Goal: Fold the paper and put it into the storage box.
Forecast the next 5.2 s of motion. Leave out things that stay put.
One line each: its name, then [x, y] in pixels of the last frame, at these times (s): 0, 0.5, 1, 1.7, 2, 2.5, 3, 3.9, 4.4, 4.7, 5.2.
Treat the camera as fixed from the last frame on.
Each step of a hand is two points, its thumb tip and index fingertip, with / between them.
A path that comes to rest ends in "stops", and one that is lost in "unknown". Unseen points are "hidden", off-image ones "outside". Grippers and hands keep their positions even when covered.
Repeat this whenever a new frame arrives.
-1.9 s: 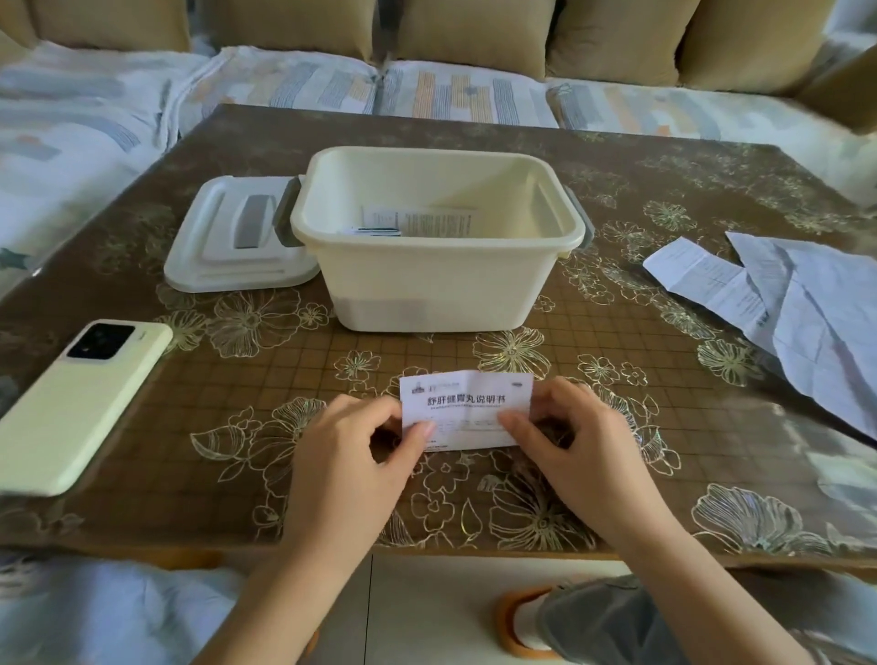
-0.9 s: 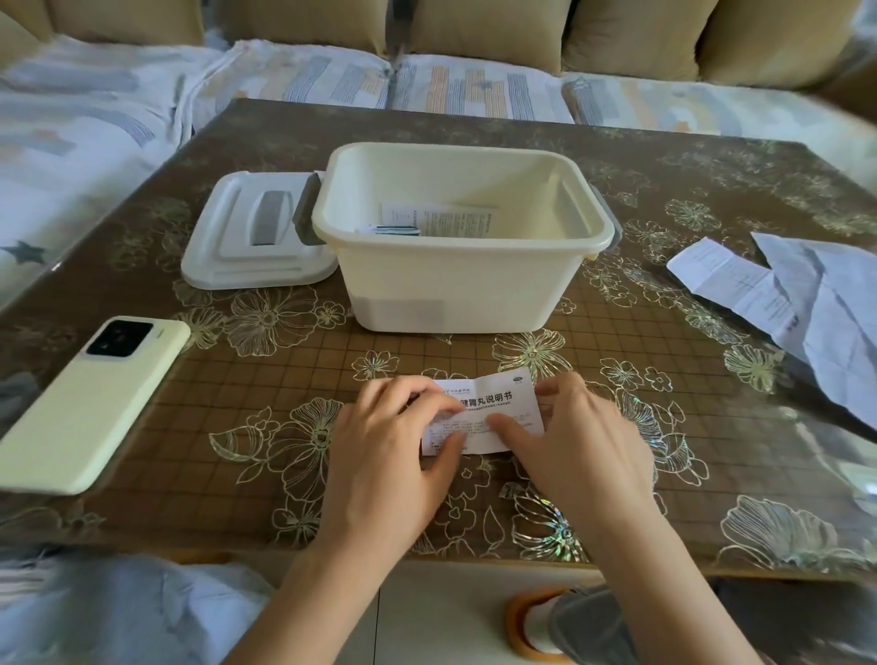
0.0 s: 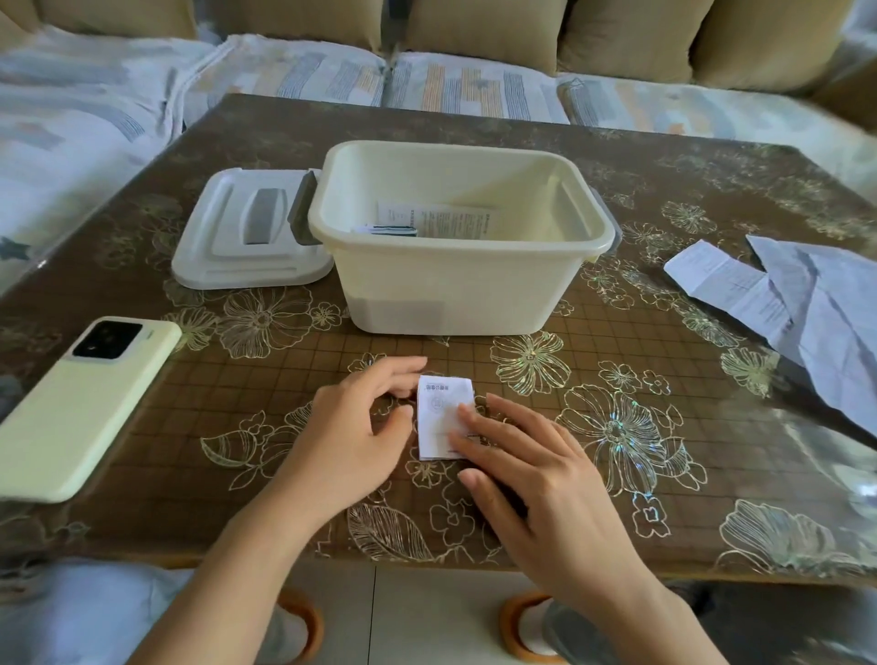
small white leaflet with logo: [444, 417] [448, 418] [448, 424] [492, 195] [445, 207] [425, 217] [398, 223] hidden hidden hidden hidden
small white leaflet with QR code: [728, 287] [728, 287] [728, 287] [728, 287] [728, 287] [728, 287] [728, 287] [728, 287] [696, 299] [629, 336] [597, 386]
left hand: [410, 404]/[430, 357] [428, 427]/[437, 403] [467, 465]/[436, 421] [347, 172]/[373, 165] [391, 173]/[428, 179] [384, 222]/[392, 234] [351, 148]/[395, 173] [486, 211]/[535, 222] [525, 318]/[565, 336] [509, 361]/[546, 379] [563, 401]/[563, 369]
right hand: [469, 463]/[453, 436] [500, 432]/[459, 419] [472, 425]/[447, 402] [508, 182]/[514, 171] [471, 180]/[467, 188] [450, 193]/[445, 198] [417, 212]/[407, 217] [663, 172]/[631, 170] [670, 333]/[689, 312] [632, 402]/[626, 368] [656, 396]/[661, 371]

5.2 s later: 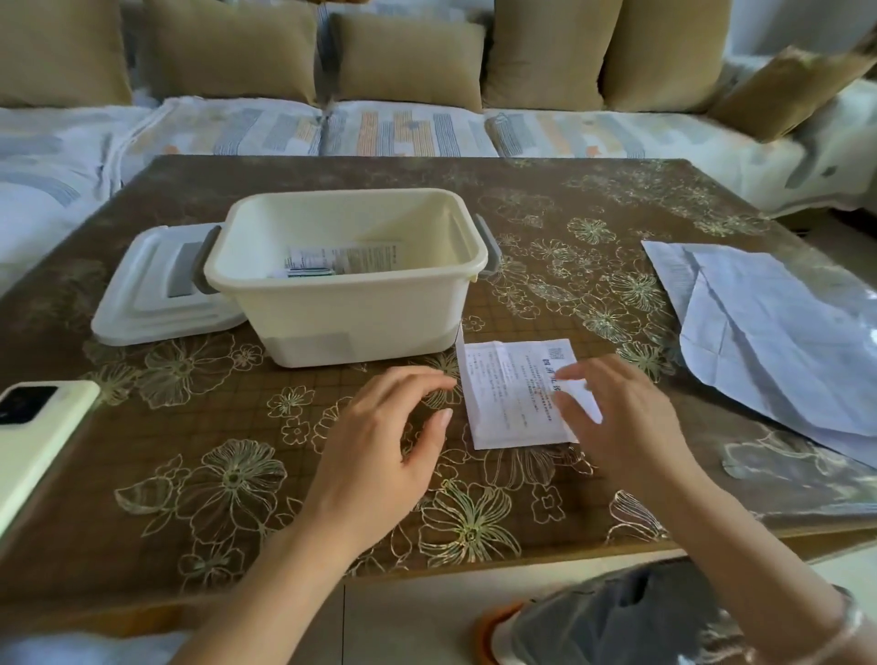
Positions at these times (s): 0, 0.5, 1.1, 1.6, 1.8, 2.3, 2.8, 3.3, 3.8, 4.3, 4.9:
small white leaflet with QR code: [521, 392] [520, 392] [525, 331] [410, 436] [412, 440] [405, 442] [401, 444] [394, 441] [402, 450] [408, 455] [419, 452]
left hand: [448, 407]/[455, 379] [428, 428]/[449, 400] [398, 385]/[396, 347] [373, 478]/[373, 471] [365, 466]/[359, 484] [354, 466]/[328, 455] [351, 471]/[355, 449] [379, 485]/[364, 468] [362, 455]/[336, 422] [355, 460]/[358, 445] [365, 461]/[376, 438]
right hand: [547, 394]/[554, 370] [525, 412]/[586, 406] [570, 352]/[570, 336] [460, 480]/[434, 446] [443, 456]/[449, 388] [441, 437]/[447, 390] [412, 486]/[415, 442] [423, 452]/[429, 451] [415, 440]/[425, 402] [408, 443]/[420, 415] [453, 432]/[444, 411]

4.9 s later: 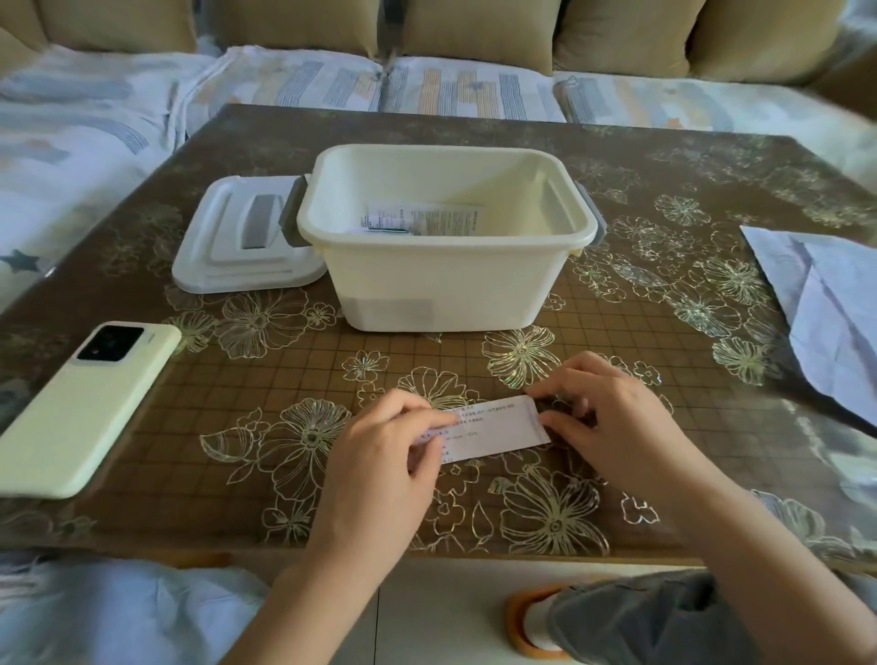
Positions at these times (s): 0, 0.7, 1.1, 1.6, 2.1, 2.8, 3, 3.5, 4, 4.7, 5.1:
small white leaflet with QR code: [480, 429] [479, 426] [466, 422] [423, 436] [426, 436] [483, 168] [450, 197] [432, 211] [397, 231] hidden hidden
left hand: [443, 435]/[454, 413] [473, 444]/[460, 409] [467, 451]/[460, 412] [429, 454]/[431, 417] [427, 459]/[411, 407] [375, 144]/[392, 142] [398, 188]/[426, 192] [387, 226]/[398, 234] [363, 152]/[393, 169] [396, 146]/[431, 158] [693, 277]/[730, 268]
right hand: [534, 415]/[524, 392] [489, 415]/[530, 404] [523, 380]/[484, 404] [473, 456]/[446, 446] [428, 454]/[425, 382] [490, 154]/[492, 169] [465, 172]/[470, 195] [470, 195]/[459, 202] [419, 208]/[410, 214] [450, 161]/[436, 166] [757, 310]/[754, 289]

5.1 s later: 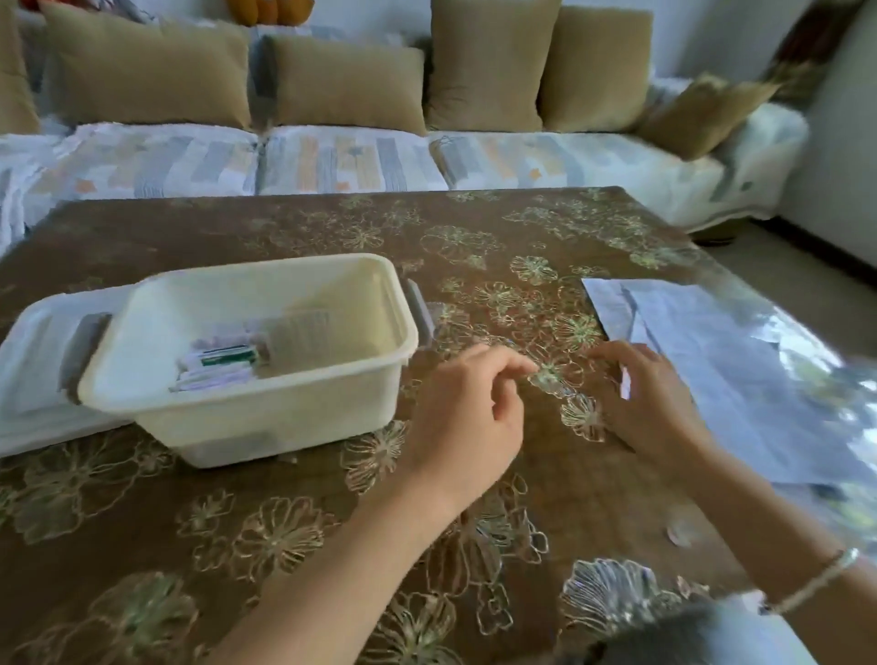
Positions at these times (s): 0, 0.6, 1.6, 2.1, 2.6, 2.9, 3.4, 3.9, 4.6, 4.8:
long white leaflet with black bars: [726, 377] [770, 378] [555, 427] [540, 429] [581, 504] [569, 485] [504, 534] [495, 541] [501, 546] [482, 602]
wide creased leaflet with bold title: hidden [666, 402] [481, 466] [480, 460] [510, 436] stops
narrow white printed leaflet: [611, 308] [611, 309] [430, 335] [480, 308] stops
left hand: [507, 377]/[536, 364] [660, 357]/[627, 360] [448, 399]/[444, 342] [447, 427]/[471, 394] [470, 476]/[491, 434] [477, 506]/[463, 512] [449, 561]/[403, 484] [438, 557]/[481, 523] [455, 570]/[458, 529] [419, 590]/[425, 569]
right hand: [586, 375]/[583, 354] [680, 421]/[698, 385] [545, 382]/[568, 365] [543, 386]/[578, 362] [582, 444]/[571, 436] [606, 504]/[577, 506] [557, 523]/[583, 564] [545, 527]/[577, 525] [544, 548]/[538, 549] [523, 614]/[521, 562]

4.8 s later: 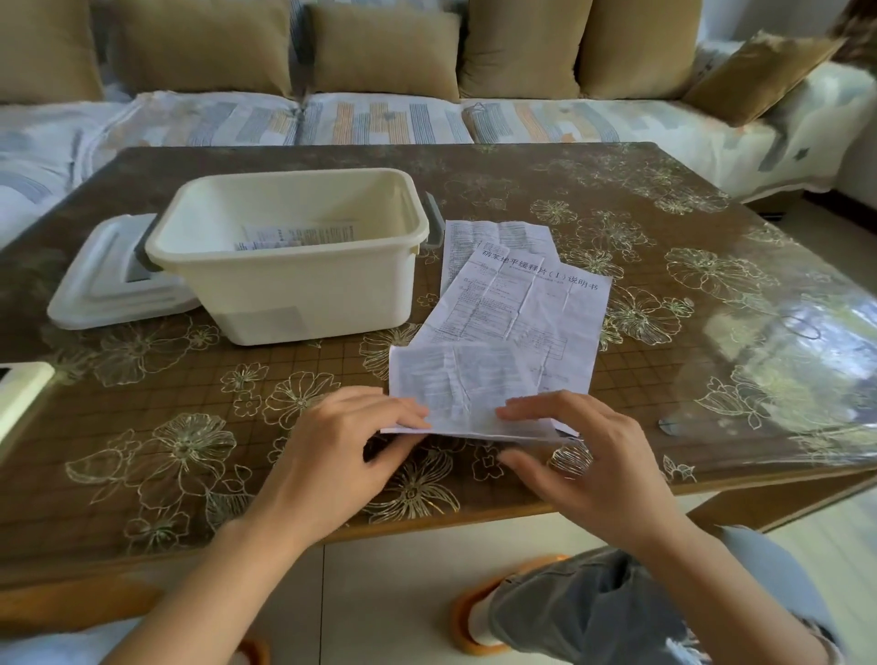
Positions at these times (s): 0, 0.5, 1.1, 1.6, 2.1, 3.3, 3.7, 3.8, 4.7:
long white leaflet with black bars: [463, 394] [445, 422] [434, 415] [433, 423] [423, 418] [423, 435] [430, 436] stops
left hand: [419, 436]/[426, 424] [392, 437]/[391, 436] [391, 431]/[351, 376] [392, 425]/[421, 409] [417, 433]/[408, 375] [409, 440]/[381, 399] [383, 441]/[400, 434] [370, 445]/[404, 435] [431, 447]/[423, 416]
right hand: [506, 446]/[510, 414] [490, 433]/[509, 428] [475, 416]/[498, 359] [459, 411]/[447, 367] [433, 440]/[440, 366] [451, 430]/[454, 408] [456, 428]/[471, 406] [457, 428]/[475, 409] [447, 434]/[471, 410]

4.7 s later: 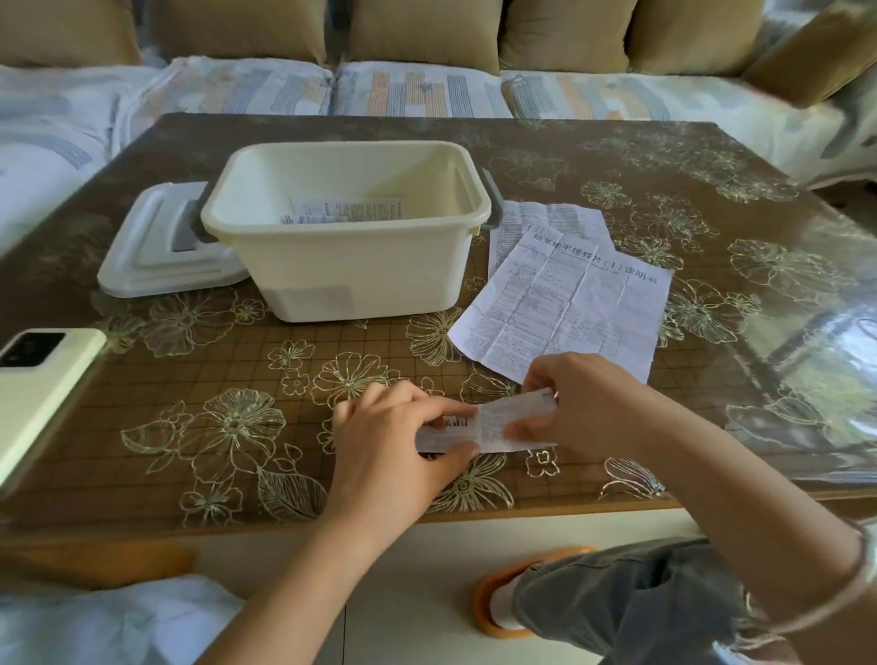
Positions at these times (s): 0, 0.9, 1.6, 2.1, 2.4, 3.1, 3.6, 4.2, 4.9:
long white leaflet with black bars: [482, 424] [428, 424] [436, 426] [389, 173] [363, 191] [336, 206] [317, 226] hidden hidden
left hand: [486, 439]/[475, 406] [418, 413]/[424, 372] [432, 424]/[427, 368] [306, 156]/[314, 154] [308, 200]/[335, 192] [305, 217]/[321, 225] [255, 132]/[283, 139] [283, 138]/[307, 140] [447, 341]/[520, 288]
right hand: [500, 426]/[525, 403] [470, 479]/[442, 425] [429, 431]/[441, 377] [405, 171]/[408, 166] [390, 168]/[384, 171] [354, 189]/[350, 197] [346, 203]/[332, 214] [352, 150]/[325, 154] [540, 331]/[541, 300]

